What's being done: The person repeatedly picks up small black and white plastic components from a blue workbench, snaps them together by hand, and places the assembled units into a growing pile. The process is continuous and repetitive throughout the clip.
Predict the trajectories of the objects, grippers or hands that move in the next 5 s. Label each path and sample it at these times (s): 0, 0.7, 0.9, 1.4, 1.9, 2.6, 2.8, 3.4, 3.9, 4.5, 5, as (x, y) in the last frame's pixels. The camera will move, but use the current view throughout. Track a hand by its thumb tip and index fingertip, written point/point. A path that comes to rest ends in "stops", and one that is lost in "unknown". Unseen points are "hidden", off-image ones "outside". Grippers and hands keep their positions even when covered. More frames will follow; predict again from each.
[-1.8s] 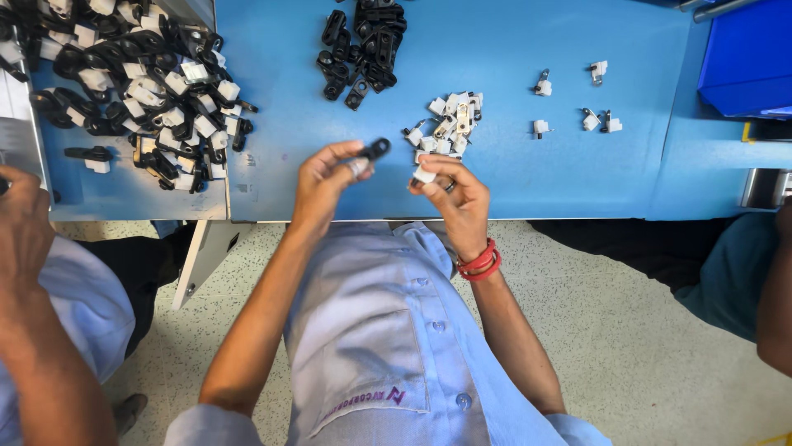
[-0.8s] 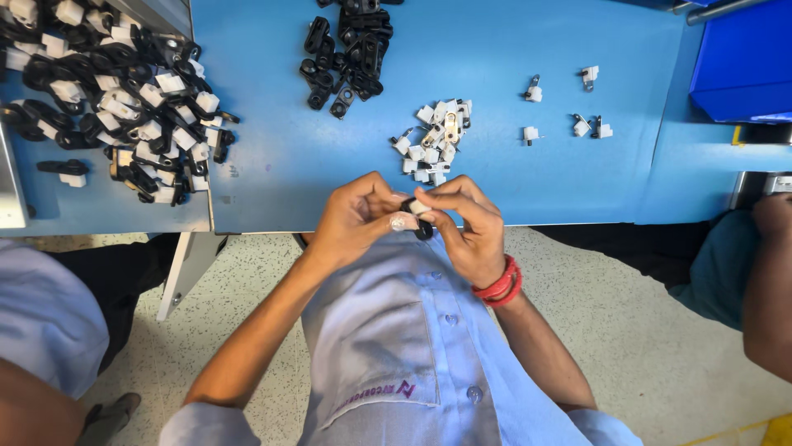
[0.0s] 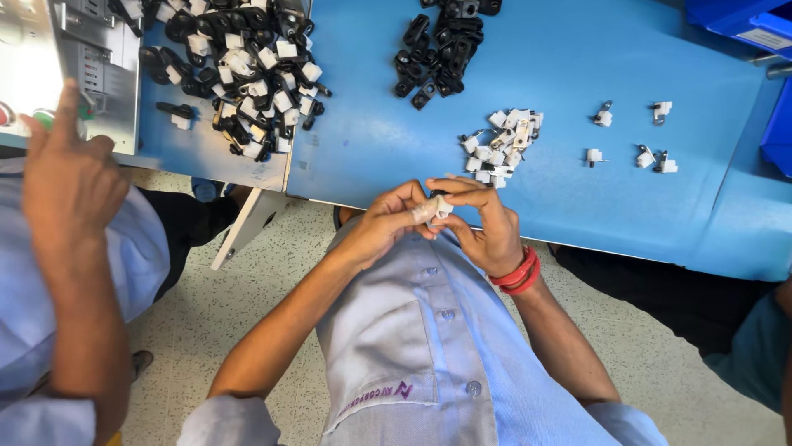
black oblong plastic housing: (437, 197) (436, 195) (437, 187) (443, 205) (443, 190) (259, 65) hidden hidden hidden hidden hidden
white plastic switch with metal tab: (441, 208) (455, 204) (447, 205) (447, 225) (446, 211) (272, 52) hidden hidden hidden hidden hidden
black oblong plastic housing: (423, 95) (423, 95) (423, 95) (423, 95) (423, 95) (423, 95) (423, 95) (438, 150) (426, 207) (437, 205) (454, 193)
white plastic switch with metal tab: hidden hidden hidden hidden hidden (467, 147) (468, 149) (461, 158) (458, 201) (453, 206) (469, 191)
left hand: (432, 207)/(432, 212) (413, 193)/(421, 197) (421, 194)/(426, 190) (423, 196)/(433, 201) (427, 206)/(440, 187) (289, 97)/(276, 63) (262, 70)/(247, 28) (425, 156)/(435, 138) (423, 177)/(438, 198) (435, 189)/(440, 194) (441, 203)/(446, 182)
right hand: (436, 213)/(454, 197) (446, 202)/(468, 192) (436, 216)/(461, 198) (431, 241)/(452, 209) (428, 231)/(456, 193) (453, 180)/(463, 156) (458, 168)/(471, 149) (462, 163)/(467, 150) (464, 198)/(459, 185) (468, 203)/(458, 187) (467, 203)/(473, 174)

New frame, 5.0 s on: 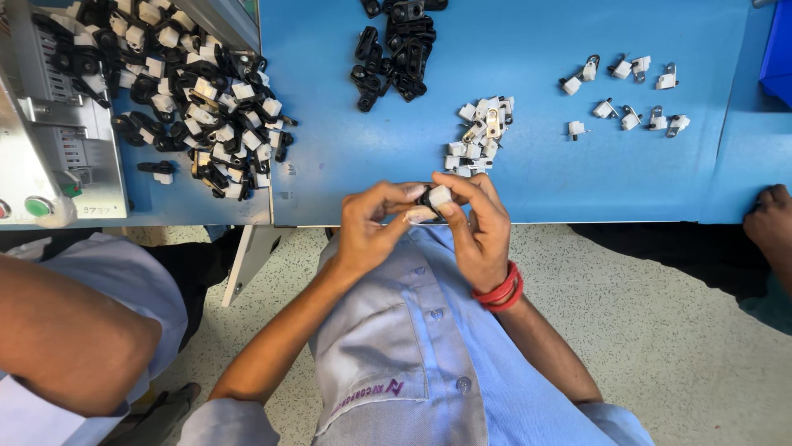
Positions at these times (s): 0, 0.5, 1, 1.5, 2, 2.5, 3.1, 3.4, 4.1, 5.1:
black oblong plastic housing: (427, 199) (441, 201) (431, 202) (438, 213) (443, 216) (444, 203) hidden hidden hidden hidden
white plastic switch with metal tab: (439, 196) (446, 212) (448, 213) (449, 237) (447, 242) (450, 224) hidden hidden hidden hidden
black oblong plastic housing: hidden hidden hidden hidden hidden hidden hidden hidden (422, 182) (445, 188)
white plastic switch with metal tab: hidden hidden hidden hidden hidden hidden hidden (459, 159) (434, 177) (454, 195)
left hand: (419, 211)/(419, 190) (428, 214)/(432, 209) (415, 199)/(423, 197) (432, 218)/(432, 209) (429, 223)/(439, 206) (420, 212)/(433, 180) (269, 134)/(249, 79) (346, 125)/(327, 89) (416, 196)/(421, 160) (425, 197)/(436, 191)
right hand: (440, 208)/(440, 179) (436, 218)/(459, 203) (439, 211)/(458, 199) (425, 256)/(449, 219) (426, 268)/(454, 222) (428, 242)/(457, 203) (463, 180)/(474, 159) (457, 164)/(462, 148) (437, 183)/(436, 164) (447, 206)/(465, 185)

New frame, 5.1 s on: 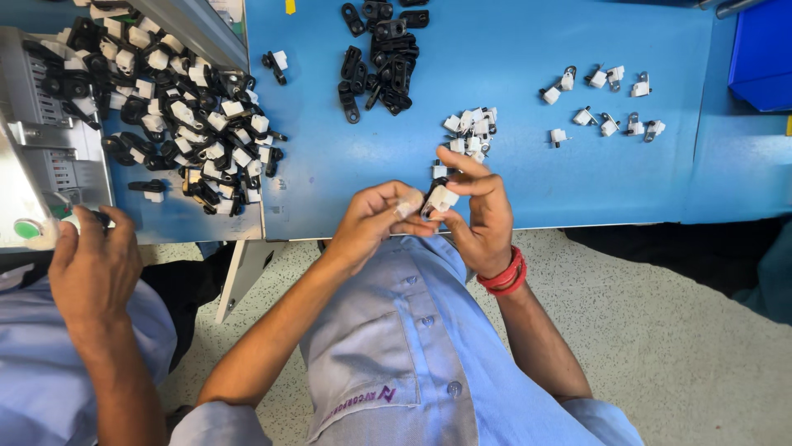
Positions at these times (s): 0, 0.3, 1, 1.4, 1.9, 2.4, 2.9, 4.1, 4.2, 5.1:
black oblong plastic housing: (433, 193) (435, 190) (435, 187) (437, 184) (414, 210) (421, 204) (426, 194) hidden hidden hidden
white plastic switch with metal tab: (442, 199) (442, 196) (446, 194) (454, 191) (424, 229) (428, 224) (431, 215) hidden hidden hidden
black oblong plastic housing: hidden hidden hidden hidden hidden hidden hidden hidden (339, 101) (418, 198)
white plastic switch with metal tab: hidden hidden hidden hidden hidden hidden hidden (449, 184) (459, 184) (433, 179)
black oblong plastic housing: (350, 109) (350, 109) (350, 109) (350, 109) (350, 109) (350, 109) (350, 109) (349, 110) (347, 120) (346, 127)
left hand: (415, 203)/(425, 197) (408, 197)/(414, 192) (412, 198)/(423, 195) (406, 192)/(419, 189) (395, 191)/(405, 198) (400, 216)/(411, 196) (410, 213)/(417, 188) (349, 116)/(340, 91) (338, 109)/(332, 91) (408, 199)/(415, 171)
right hand: (436, 210)/(453, 189) (438, 204)/(459, 191) (434, 197)/(458, 182) (436, 194)/(463, 185) (408, 245)/(420, 215) (411, 244)/(428, 211) (413, 236)/(435, 197) (453, 196)/(461, 178) (455, 196)/(463, 180) (435, 180)/(432, 163)

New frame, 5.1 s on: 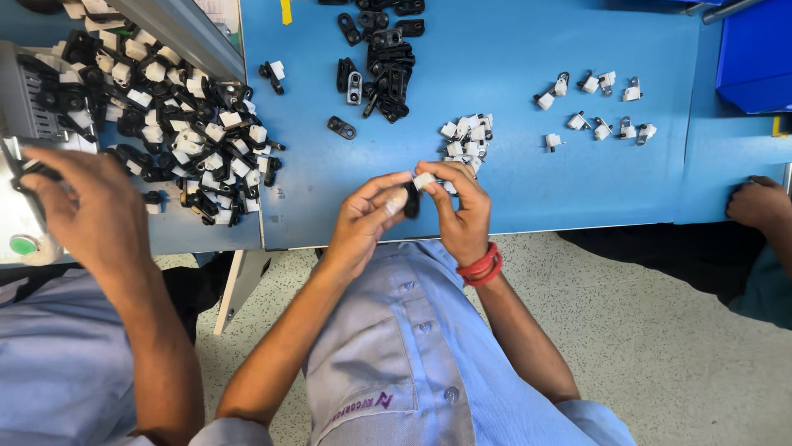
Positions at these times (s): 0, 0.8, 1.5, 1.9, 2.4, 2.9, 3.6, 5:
black oblong plastic housing: (411, 201) (436, 255) (433, 263) (432, 255) (416, 212) (424, 219) (434, 228) (447, 181)
white plastic switch with metal tab: (424, 181) (432, 238) (436, 244) (432, 237) (425, 215) (436, 202) (445, 228) (460, 193)
left hand: (400, 201)/(407, 174) (419, 244)/(410, 228) (414, 241)/(408, 236) (416, 240)/(409, 229) (409, 223)/(400, 212) (413, 209)/(419, 209) (411, 221)/(418, 219) (425, 196)/(436, 171)
right hand: (427, 182)/(423, 165) (440, 232)/(432, 222) (442, 236)/(434, 229) (434, 240)/(429, 222) (429, 229)/(428, 199) (423, 203)/(430, 182) (448, 226)/(457, 214) (447, 205)/(461, 182)

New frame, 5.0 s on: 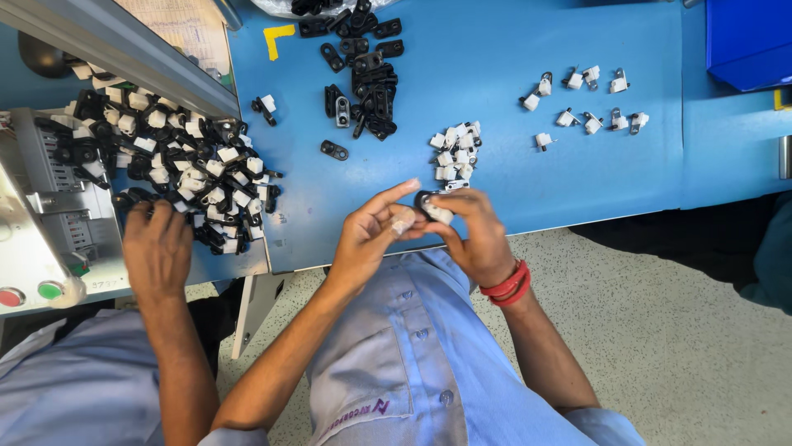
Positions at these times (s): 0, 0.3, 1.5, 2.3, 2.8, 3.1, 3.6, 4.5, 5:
black oblong plastic housing: (426, 203) (397, 221) hidden hidden hidden hidden hidden hidden hidden
white plastic switch with metal tab: (439, 213) (405, 226) hidden hidden hidden hidden hidden hidden hidden
black oblong plastic housing: (334, 150) (334, 150) (408, 204) (407, 245) (429, 244) (425, 257) (427, 242) (437, 203) (430, 214)
white plastic switch with metal tab: hidden hidden (415, 215) (425, 251) (426, 232) (432, 246) (427, 230) (443, 217) (448, 226)
left hand: (406, 220)/(416, 194) (387, 227)/(394, 209) (393, 223)/(395, 201) (404, 224)/(417, 240) (407, 244)/(401, 229) (409, 231)/(416, 237) (410, 244)/(403, 226) (411, 221)/(416, 215) (412, 220)/(421, 215)
right hand: (428, 226)/(438, 203) (406, 247)/(416, 193) (409, 226)/(412, 208) (429, 252)/(426, 242) (429, 238)/(425, 218) (435, 249)/(429, 231) (430, 238)/(428, 214) (431, 226)/(455, 212) (434, 225)/(454, 215)

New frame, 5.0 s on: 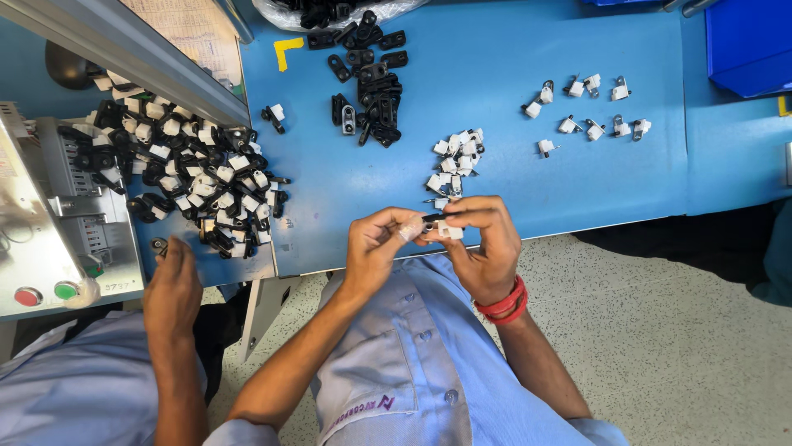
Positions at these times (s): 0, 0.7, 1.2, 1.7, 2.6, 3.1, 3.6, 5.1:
black oblong plastic housing: (433, 222) (421, 236) (427, 222) (434, 218) hidden hidden hidden hidden
white plastic switch with metal tab: (450, 230) (427, 257) (429, 243) (438, 238) hidden hidden hidden hidden
black oblong plastic housing: hidden hidden hidden hidden hidden hidden (352, 191) (430, 232)
white plastic switch with metal tab: hidden hidden hidden hidden (440, 205) (439, 208) (412, 209) (442, 238)
left hand: (415, 225)/(424, 220) (403, 228)/(413, 222) (410, 225)/(419, 210) (409, 228)/(421, 214) (197, 178)/(178, 159) (339, 115)/(315, 79) (356, 197)/(341, 169) (420, 242)/(419, 223)
right hand: (436, 229)/(456, 219) (411, 279)/(429, 244) (409, 267)/(434, 229) (411, 261)/(441, 226) (450, 217)/(457, 201) (447, 227)/(442, 213) (413, 216)/(410, 198) (439, 249)/(447, 219)

